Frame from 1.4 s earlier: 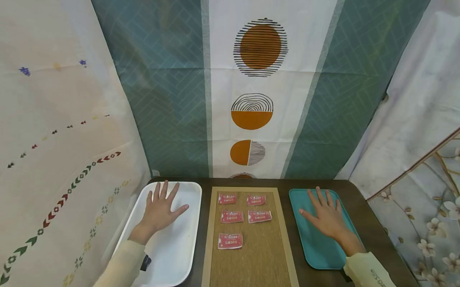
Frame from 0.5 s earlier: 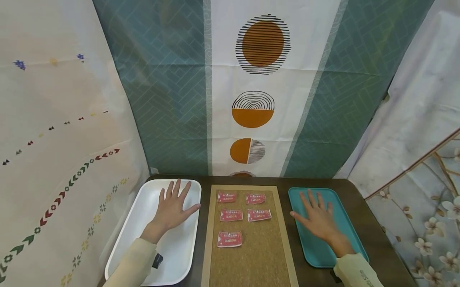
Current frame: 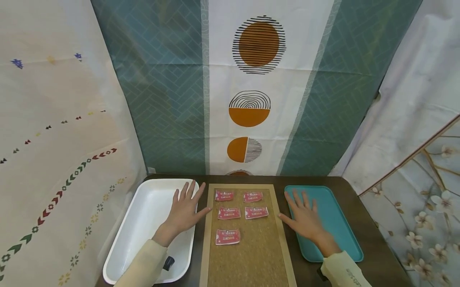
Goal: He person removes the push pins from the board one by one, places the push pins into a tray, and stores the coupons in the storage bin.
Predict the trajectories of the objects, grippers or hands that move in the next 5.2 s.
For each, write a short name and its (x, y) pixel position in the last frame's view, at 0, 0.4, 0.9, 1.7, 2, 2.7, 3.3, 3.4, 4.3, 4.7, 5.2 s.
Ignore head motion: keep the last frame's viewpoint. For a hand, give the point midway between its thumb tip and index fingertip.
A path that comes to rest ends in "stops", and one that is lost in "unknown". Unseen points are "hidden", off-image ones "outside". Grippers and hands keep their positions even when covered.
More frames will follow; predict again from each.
right hand: (281, 204) (268, 207) (252, 212) (232, 225) (227, 231) stops

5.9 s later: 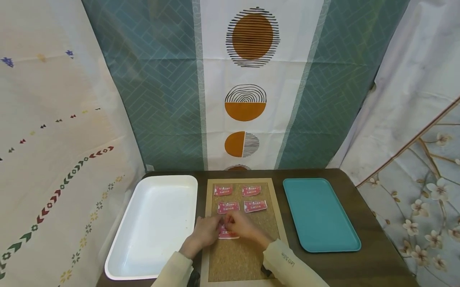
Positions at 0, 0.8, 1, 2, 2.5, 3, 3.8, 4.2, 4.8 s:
pink coupon: (227, 232) (226, 223) (226, 221) (212, 212) (202, 213) (192, 209) (176, 218) (178, 222) (177, 226)
small push pin: (226, 224) (231, 219) (234, 219) (250, 218) (259, 217) (268, 214) (289, 213) (294, 215) (300, 219)
left hand: (219, 226) (217, 218) (217, 215) (203, 210) (192, 211) (180, 209) (165, 218) (167, 221) (166, 224)
right hand: (224, 226) (227, 223) (230, 222) (248, 218) (257, 218) (267, 214) (287, 212) (293, 215) (298, 218)

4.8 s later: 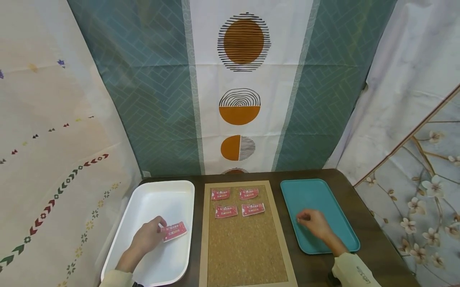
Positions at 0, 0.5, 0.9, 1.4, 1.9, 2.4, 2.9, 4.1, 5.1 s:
left hand: (163, 230) (163, 231) (164, 232) (163, 228) (175, 212) (194, 204) (205, 202) (215, 204) (217, 208)
right hand: (296, 220) (295, 222) (295, 223) (294, 220) (283, 212) (267, 207) (258, 205) (238, 205) (224, 207)

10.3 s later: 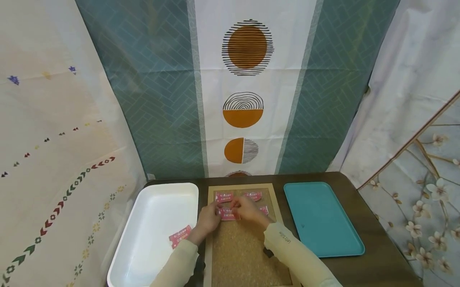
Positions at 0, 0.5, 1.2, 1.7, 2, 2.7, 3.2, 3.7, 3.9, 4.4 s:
pink coupon: (228, 214) (227, 209) (226, 205) (220, 201) (218, 202) (214, 204) (208, 205) (198, 208) (195, 209) (186, 213)
small push pin: (232, 207) (237, 205) (248, 204) (257, 206) (261, 205) (275, 203) (284, 205) (293, 208) (296, 210) (300, 214)
left hand: (219, 211) (216, 207) (214, 203) (209, 200) (208, 201) (203, 202) (196, 205) (186, 209) (183, 211) (174, 216)
right hand: (230, 210) (234, 208) (245, 208) (255, 208) (259, 206) (274, 204) (282, 206) (291, 209) (294, 211) (298, 215)

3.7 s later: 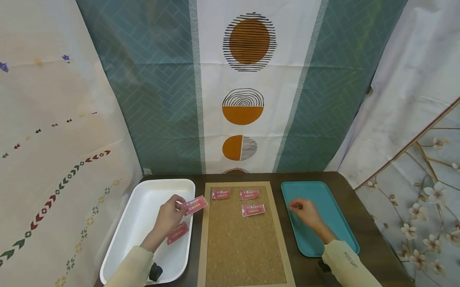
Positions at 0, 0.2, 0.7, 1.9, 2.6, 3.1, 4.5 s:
pink coupon: (195, 205) (191, 206) (182, 210) (176, 226) (179, 226) (179, 226) hidden
left hand: (183, 206) (179, 208) (170, 212) (166, 221) (178, 204) (189, 199) (204, 199)
right hand: (288, 208) (291, 210) (295, 214) (294, 217) (279, 206) (269, 203) (250, 200)

